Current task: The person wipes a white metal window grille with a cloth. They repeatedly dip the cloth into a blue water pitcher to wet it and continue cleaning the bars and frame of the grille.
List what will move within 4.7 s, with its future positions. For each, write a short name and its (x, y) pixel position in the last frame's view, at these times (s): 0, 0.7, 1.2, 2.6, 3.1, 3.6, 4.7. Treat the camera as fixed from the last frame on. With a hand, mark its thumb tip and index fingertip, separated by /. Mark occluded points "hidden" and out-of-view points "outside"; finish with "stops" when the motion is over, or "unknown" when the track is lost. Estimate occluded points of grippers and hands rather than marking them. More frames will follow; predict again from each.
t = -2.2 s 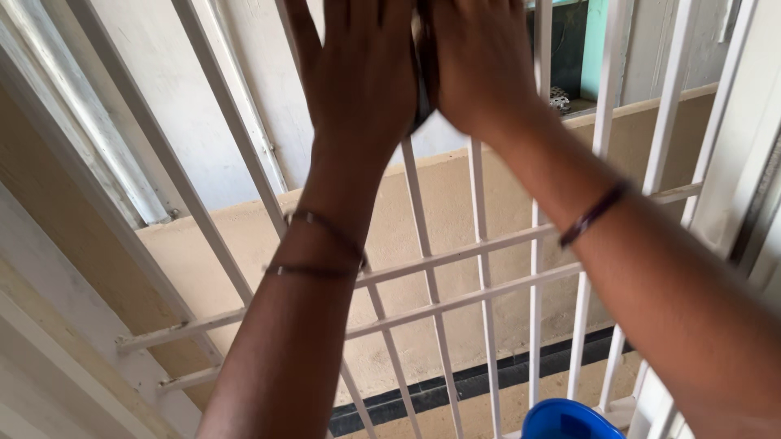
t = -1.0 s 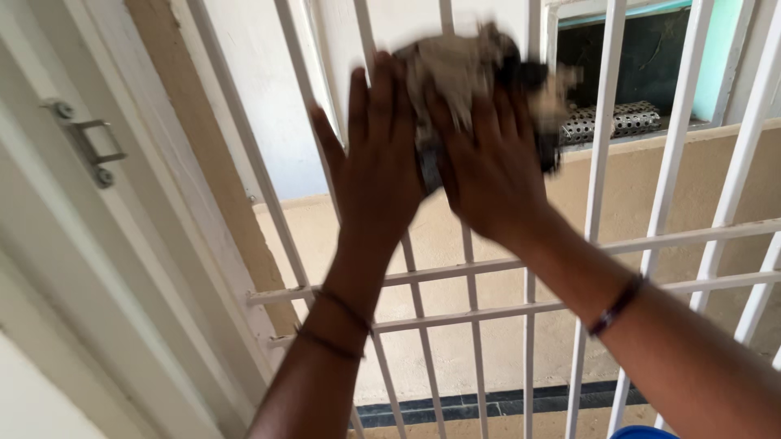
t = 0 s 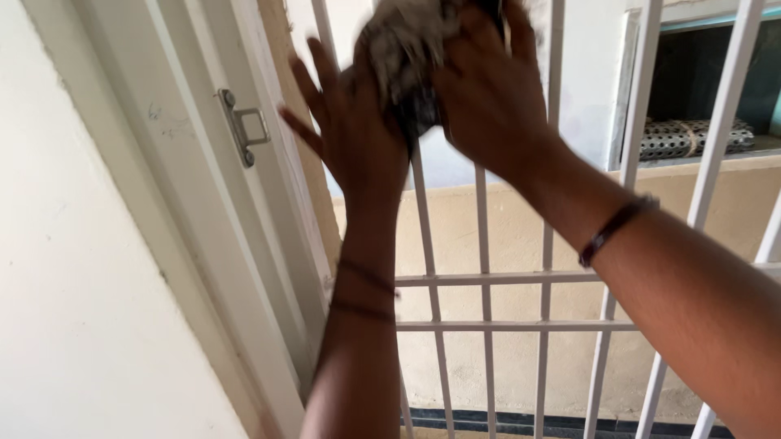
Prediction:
beige and black checked cloth: (412, 55) (350, 35) (312, 76) (368, 238) (361, 270) (391, 152) (448, 92)
left hand: (394, 93)/(355, 45) (357, 48)/(302, 5) (365, 141)/(290, 108) (402, 319)/(351, 282) (412, 332)/(358, 302) (432, 211)/(386, 172) (445, 142)/(428, 106)
right hand: (442, 89)/(440, 82) (375, 51)/(364, 26) (334, 82)/(335, 84) (376, 266)/(369, 239) (374, 298)/(376, 283) (400, 186)/(396, 171) (472, 132)/(473, 133)

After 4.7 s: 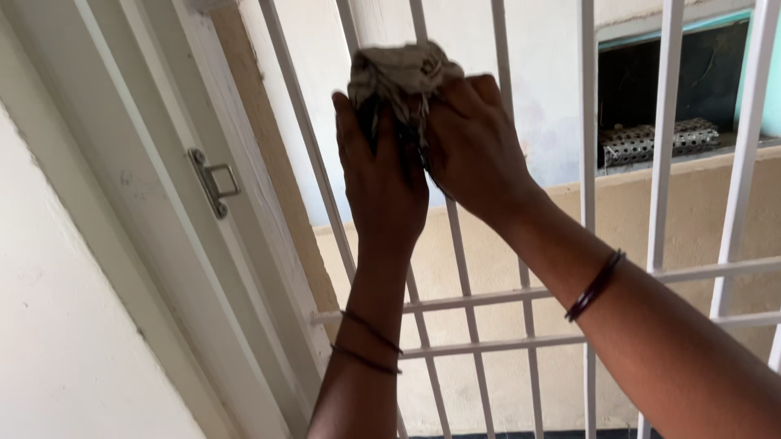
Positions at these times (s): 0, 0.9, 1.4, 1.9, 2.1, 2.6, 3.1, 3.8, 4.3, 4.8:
beige and black checked cloth: (400, 88) (394, 10) outside outside outside outside outside outside (209, 44) (236, 129)
left hand: (405, 139)/(383, 104) (364, 50)/(371, 4) outside outside (254, 28)/outside (251, 51)/(194, 21) (251, 3)/outside (233, 48)/(198, 6) (286, 95)/(229, 69) (302, 198)/(254, 154)
right hand: (428, 126)/(429, 126) (434, 7)/outside outside outside outside outside outside (228, 1)/(233, 2) (264, 78)/(261, 68) (263, 151)/(268, 145)

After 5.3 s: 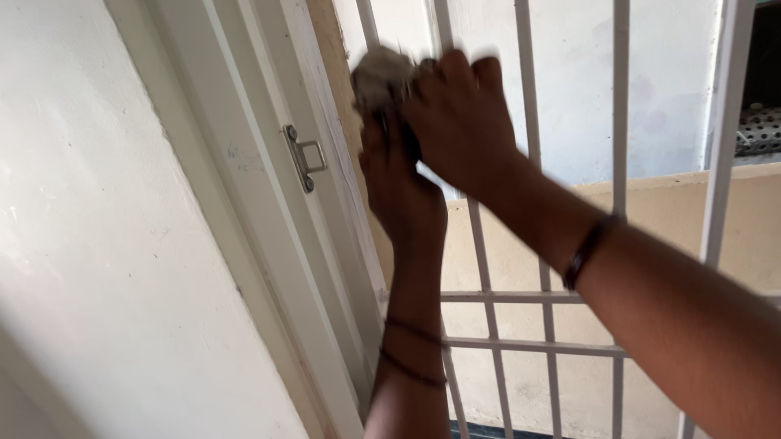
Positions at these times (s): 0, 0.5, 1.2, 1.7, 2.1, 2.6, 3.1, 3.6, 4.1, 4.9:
beige and black checked cloth: (388, 88) (439, 93) (514, 258) outside (589, 236) outside (671, 223) outside (751, 250) outside
left hand: (404, 154)/(392, 109) (432, 151)/(423, 113) (505, 306)/(519, 271) (597, 50)/outside (596, 286)/(609, 263) (710, 50)/outside (675, 284)/(698, 247) outside (754, 321)/outside outside
right hand: (415, 110)/(429, 113) (455, 131)/(461, 106) (555, 287)/(537, 283) (659, 16)/outside (625, 269)/(608, 254) outside (701, 269)/(694, 233) outside outside outside

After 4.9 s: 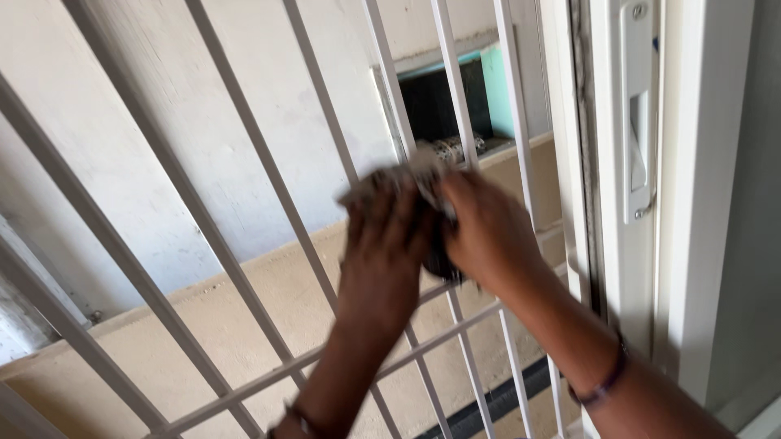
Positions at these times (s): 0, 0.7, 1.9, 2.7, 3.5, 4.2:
beige and black checked cloth: (412, 195) (457, 293) outside (535, 274) (542, 293) (443, 413)
left hand: (413, 243)/(436, 209) (454, 347)/(463, 300) outside (552, 304)/(563, 263) (544, 334)/(552, 299) outside
right hand: (442, 224)/(440, 194) (472, 340)/(476, 297) outside (532, 295)/(566, 268) (548, 346)/(561, 313) outside/(456, 431)

